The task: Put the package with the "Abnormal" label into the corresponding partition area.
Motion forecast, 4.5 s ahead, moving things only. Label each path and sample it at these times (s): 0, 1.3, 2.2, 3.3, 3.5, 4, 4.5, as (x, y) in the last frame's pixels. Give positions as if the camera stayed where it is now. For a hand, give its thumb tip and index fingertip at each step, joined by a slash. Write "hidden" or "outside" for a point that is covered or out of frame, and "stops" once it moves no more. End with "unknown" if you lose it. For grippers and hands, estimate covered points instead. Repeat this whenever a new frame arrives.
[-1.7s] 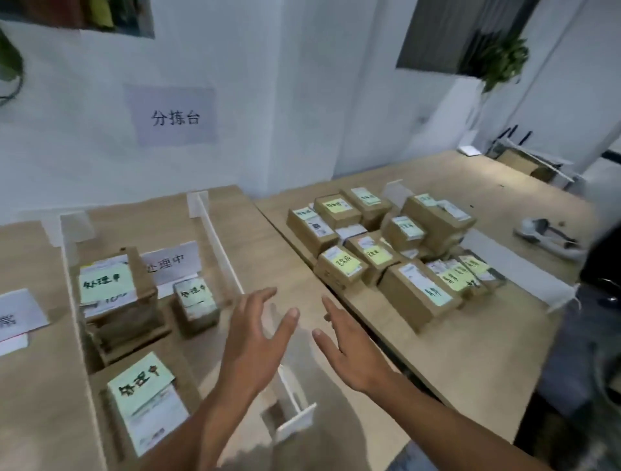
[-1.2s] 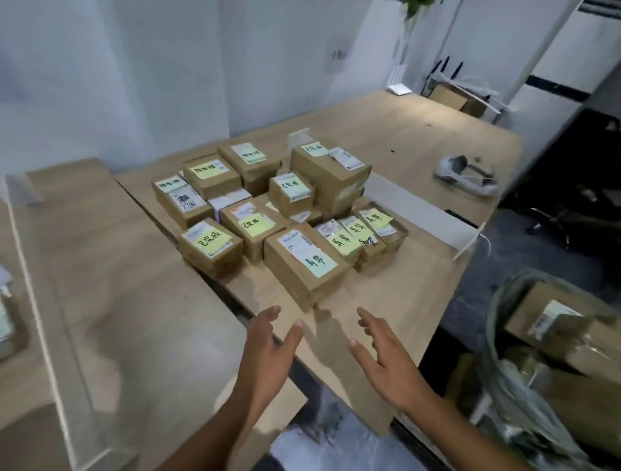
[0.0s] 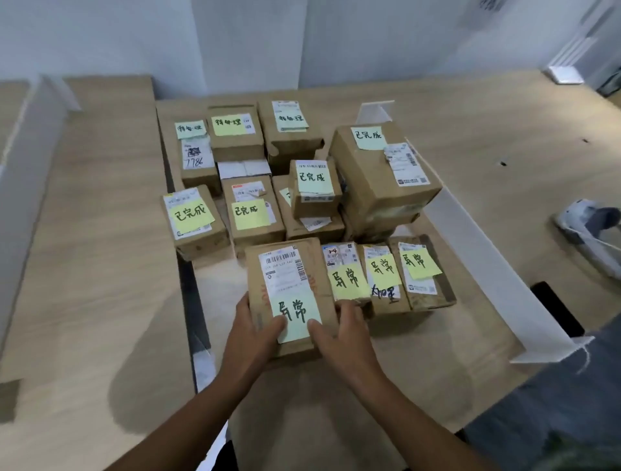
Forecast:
large brown box with green Abnormal note: (289, 294) hidden outside outside stops

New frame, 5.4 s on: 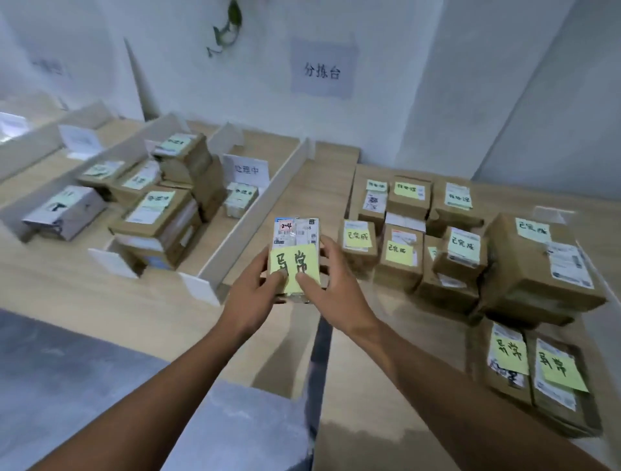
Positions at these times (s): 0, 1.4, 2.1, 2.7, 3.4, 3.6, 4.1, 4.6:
small box with yellow Abnormal note and red-marked label: (295, 257) (120, 214) (112, 198) hidden hidden hidden hidden hidden
narrow box with yellow Abnormal note and black handwriting: (503, 357) (503, 357) (503, 357) (503, 357) (503, 357) (503, 357) (491, 354) (447, 345)
left hand: (279, 272)/(283, 243) (82, 205)/(89, 190) (86, 178)/(92, 172) (213, 339)/(244, 312) (469, 364)/(452, 347) (501, 365)/(468, 346) (502, 378)/(490, 355) (453, 371)/(452, 344)
right hand: (300, 275)/(315, 236) (97, 207)/(114, 196) (84, 177)/(109, 164) (239, 383)/(288, 378) (492, 402)/(511, 404) (507, 401)/(522, 406) (525, 397)/(527, 394) (463, 372)/(469, 360)

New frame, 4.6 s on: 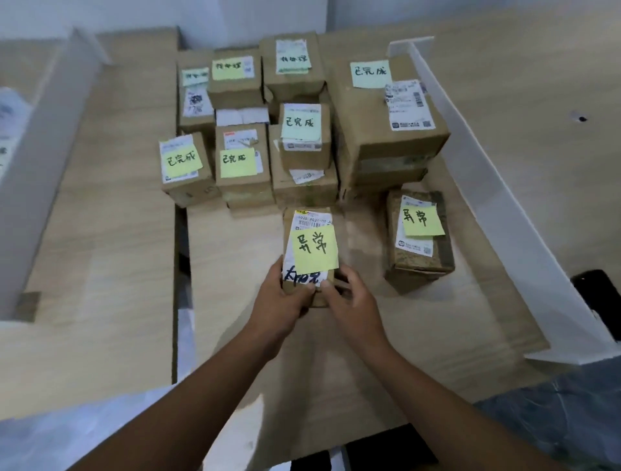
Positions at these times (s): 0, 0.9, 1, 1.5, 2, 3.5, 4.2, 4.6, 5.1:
narrow box with yellow Abnormal note and black handwriting: (310, 254) outside outside outside outside hidden hidden hidden hidden
dark taped box with yellow Abnormal note: (419, 234) (419, 234) (419, 234) (419, 234) (419, 234) (419, 234) (416, 227) (414, 231) (232, 233)
left hand: (311, 286)/(304, 257) outside outside outside outside (191, 426)/(227, 332) (418, 247)/(404, 222) (420, 256)/(415, 214) (211, 281)/(176, 222)
right hand: (322, 282)/(328, 265) outside outside outside outside (228, 467)/(286, 423) (421, 254)/(438, 235) (415, 264)/(428, 240) (239, 281)/(252, 226)

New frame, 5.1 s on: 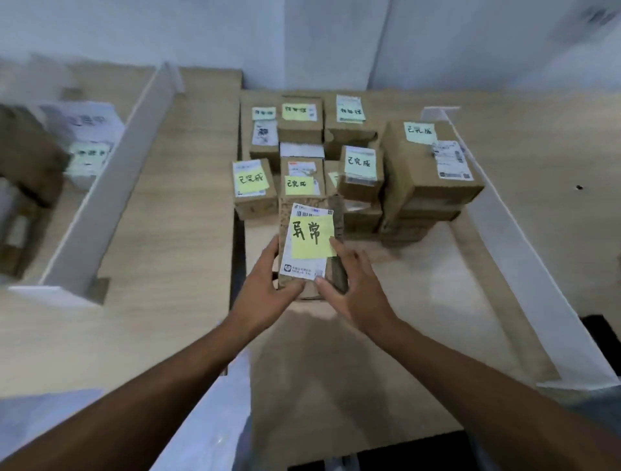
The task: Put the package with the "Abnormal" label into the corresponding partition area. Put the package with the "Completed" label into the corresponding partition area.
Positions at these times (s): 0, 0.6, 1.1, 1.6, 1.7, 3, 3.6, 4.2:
dark taped box with yellow Abnormal note: (310, 243) outside outside outside outside hidden hidden hidden
left hand: (306, 277)/(288, 226) outside outside outside outside outside (294, 224)/(303, 176) (433, 142)/(404, 125)
right hand: (318, 281)/(333, 238) outside outside outside outside outside (321, 252)/(373, 224) (490, 164)/(504, 152)

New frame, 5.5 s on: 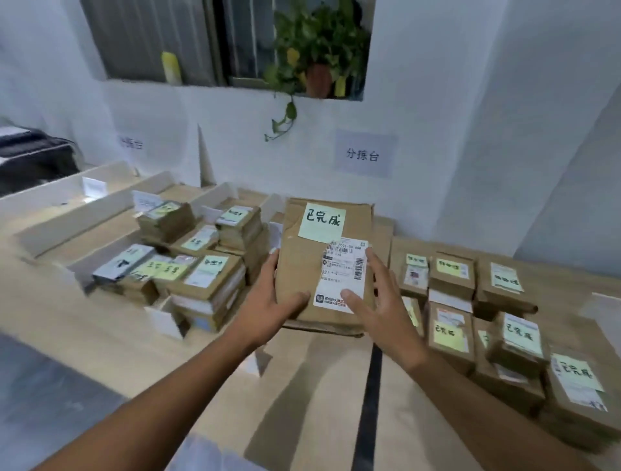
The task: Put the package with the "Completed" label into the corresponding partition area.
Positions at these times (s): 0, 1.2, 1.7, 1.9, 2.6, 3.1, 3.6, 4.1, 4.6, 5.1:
large brown box with green Completed note: (325, 264) outside (15, 204) (62, 208) (106, 218) stops
small brown box with yellow Completed note: (411, 315) (411, 315) (411, 315) (411, 315) (411, 315) (411, 315) (411, 315) (411, 315) (411, 315) (397, 317)
left hand: (307, 290)/(284, 246) outside outside (16, 197)/(18, 187) (77, 205)/(82, 199) (47, 178)/(74, 172) (38, 257)/(82, 242) (218, 282)/(249, 268) (345, 291)/(346, 282) (387, 309)/(374, 301)
right hand: (344, 292)/(368, 247) outside outside/(16, 180) (40, 201)/(61, 187) (87, 204)/(107, 198) (52, 189)/(81, 184) (19, 286)/(62, 286) (209, 323)/(245, 318) (364, 307)/(386, 301) (398, 312)/(413, 301)

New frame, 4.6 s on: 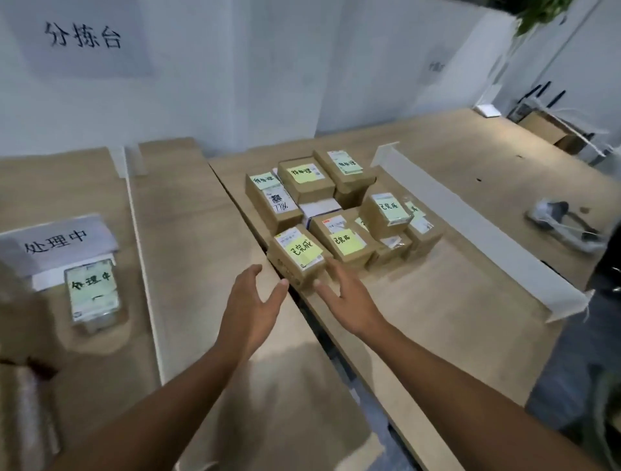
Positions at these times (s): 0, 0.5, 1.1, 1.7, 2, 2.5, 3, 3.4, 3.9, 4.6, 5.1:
small brown box with yellow Completed note: (300, 255) (298, 252) (294, 255) (218, 291) (125, 402) hidden hidden hidden hidden hidden hidden
left hand: (284, 278)/(260, 263) (300, 255)/(275, 254) (297, 258)/(281, 250) (244, 316)/(227, 297) outside unknown
right hand: (315, 280)/(324, 254) (309, 250)/(311, 229) (305, 257)/(311, 234) (263, 301)/(248, 245) (177, 442)/(154, 325) unknown

